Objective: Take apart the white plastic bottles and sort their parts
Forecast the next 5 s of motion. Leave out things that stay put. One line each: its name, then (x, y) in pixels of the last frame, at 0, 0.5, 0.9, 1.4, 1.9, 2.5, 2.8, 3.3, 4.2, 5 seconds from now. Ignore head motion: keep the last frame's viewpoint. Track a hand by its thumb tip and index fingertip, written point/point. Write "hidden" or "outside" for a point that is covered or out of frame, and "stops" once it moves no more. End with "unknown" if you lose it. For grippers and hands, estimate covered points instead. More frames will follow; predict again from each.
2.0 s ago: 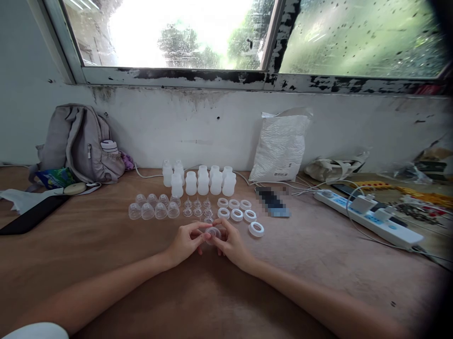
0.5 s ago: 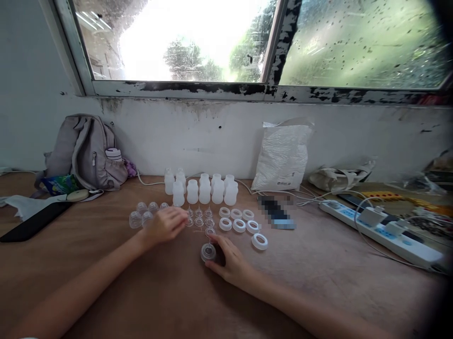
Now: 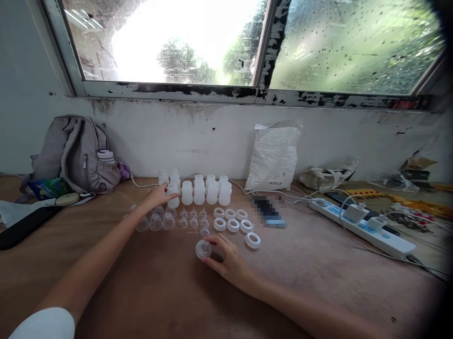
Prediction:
white plastic bottle: (173, 196) (186, 217) (196, 228) (195, 221) (193, 219) (191, 219) (191, 220) (195, 224) (191, 219) (193, 223)
white screw ring with clear nipple: (203, 250) (217, 230) (213, 228) (210, 220) (206, 218) (205, 219) (205, 220) (208, 226) (204, 219) (205, 223)
left hand: (179, 194)/(171, 188) (191, 224)/(192, 207) (198, 237)/(199, 220) (200, 233)/(196, 221) (193, 230)/(188, 224) (193, 230)/(188, 225) (193, 231)/(189, 225) (196, 236)/(194, 227) (200, 229)/(200, 215) (203, 240)/(195, 222)
right hand: (205, 259)/(204, 243) (215, 239)/(217, 219) (207, 239)/(204, 216) (207, 229)/(205, 214) (203, 229)/(199, 212) (203, 232)/(200, 212) (203, 232)/(199, 213) (205, 216)/(211, 237) (207, 224)/(205, 212) (204, 226)/(204, 223)

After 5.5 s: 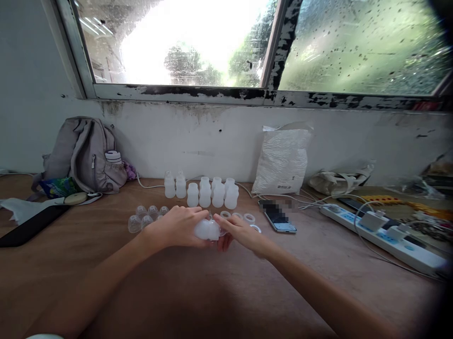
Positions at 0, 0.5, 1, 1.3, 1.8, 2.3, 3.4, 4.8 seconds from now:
white plastic bottle: (204, 229) (202, 226) (202, 223) (203, 223) (205, 222) (214, 257) (217, 244) (200, 253)
white screw ring with clear nipple: (217, 230) (215, 225) (213, 222) (213, 221) (216, 221) (228, 230) (223, 224) (199, 239)
clear dome cap: hidden hidden hidden hidden hidden (173, 225) hidden (189, 214)
left hand: (213, 244)/(205, 226) (211, 241)/(203, 220) (211, 233)/(201, 217) (207, 228)/(201, 217) (204, 224)/(202, 216) (229, 263)/(231, 259) unknown
right hand: (215, 215)/(216, 243) (214, 227)/(215, 228) (213, 234)/(210, 214) (213, 220)/(210, 224) (214, 227)/(211, 214) (226, 250)/(206, 221) (208, 224)/(209, 222) (191, 272)/(194, 252)

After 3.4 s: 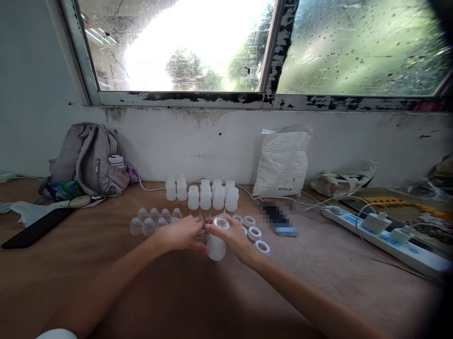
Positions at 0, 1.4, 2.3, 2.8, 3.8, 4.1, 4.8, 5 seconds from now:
white plastic bottle: (217, 245) (200, 255) (200, 255) (200, 255) (216, 257) (219, 262) (212, 226) (205, 223)
white screw ring with clear nipple: (222, 225) (199, 241) (200, 241) (200, 241) (219, 220) (219, 223) (228, 218) (225, 224)
clear dome cap: hidden (188, 216) (198, 234) (199, 234) (218, 206) (219, 210) (234, 215) (234, 224)
right hand: (207, 226)/(209, 224) (191, 273)/(194, 254) (191, 274)/(192, 252) (191, 273)/(192, 254) (213, 244)/(225, 191) (212, 245)/(220, 197) (238, 204)/(235, 206) (236, 202)/(225, 216)

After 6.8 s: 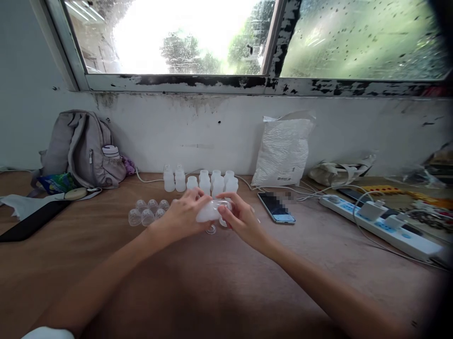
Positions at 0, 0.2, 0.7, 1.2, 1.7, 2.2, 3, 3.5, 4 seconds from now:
white plastic bottle: (207, 212) (176, 178) (166, 190) stops
white screw ring with clear nipple: (220, 208) (181, 171) (165, 179) stops
clear dome cap: (225, 206) (182, 167) (164, 175) stops
white screw ring: (226, 221) (226, 221) (226, 221) (226, 221) (224, 221) (223, 228) (219, 235) stops
left hand: (213, 220)/(212, 202) (186, 186)/(180, 173) (171, 187)/(165, 179) (170, 184)/(158, 170) (207, 233)/(209, 227) (209, 235)/(212, 227) (217, 240)/(216, 229) (214, 233)/(216, 223) (214, 228)/(220, 224)
right hand: (219, 205)/(218, 200) (227, 198)/(225, 190) (231, 194)/(229, 191) (228, 199)/(226, 197) (226, 228)/(223, 223) (225, 234)/(225, 227) (222, 243)/(218, 226) stops

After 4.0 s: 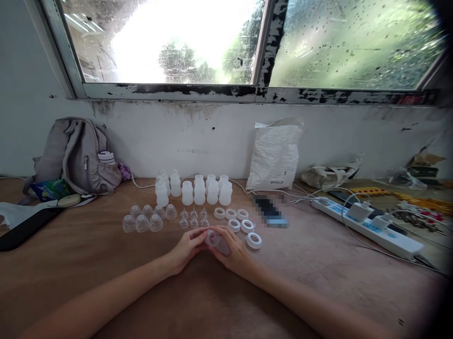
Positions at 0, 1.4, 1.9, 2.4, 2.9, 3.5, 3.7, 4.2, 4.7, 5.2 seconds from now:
left hand: (208, 233)/(214, 229) (210, 238)/(213, 235) (203, 238)/(206, 237) (204, 240)/(209, 231) (207, 242)/(208, 240) (210, 247)/(213, 237) (207, 246)/(210, 236) stops
right hand: (214, 247)/(210, 229) (216, 247)/(211, 238) (228, 235)/(220, 225) (217, 236)/(213, 231) (214, 242)/(212, 242) (215, 239)/(214, 241) (214, 244)/(211, 239) (216, 245)/(215, 241) (213, 245)/(213, 240) (214, 248)/(212, 240)

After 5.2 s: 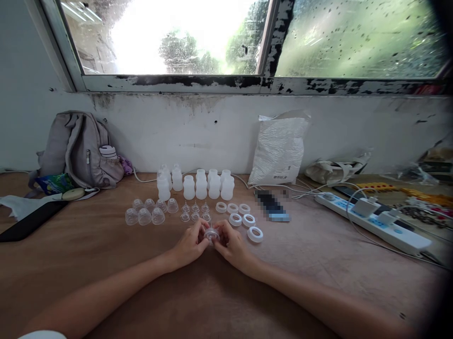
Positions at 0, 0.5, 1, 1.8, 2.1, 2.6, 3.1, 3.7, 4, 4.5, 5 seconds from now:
left hand: (207, 239)/(211, 231) (209, 238)/(211, 235) (211, 238)/(214, 235) (210, 242)/(215, 237) (209, 241)/(212, 235) (207, 243)/(211, 237) (212, 243)/(212, 236) (212, 237)/(211, 235) (213, 240)/(212, 239) (212, 239)/(212, 238) (218, 245)/(218, 229)
right hand: (216, 241)/(214, 233) (214, 236)/(214, 235) (217, 238)/(216, 235) (218, 240)/(219, 238) (218, 245)/(215, 235) (221, 245)/(218, 238) (219, 244)/(216, 237) (217, 238)/(218, 238) (218, 240)/(221, 241) (218, 243)/(217, 240) (218, 235)/(217, 230)

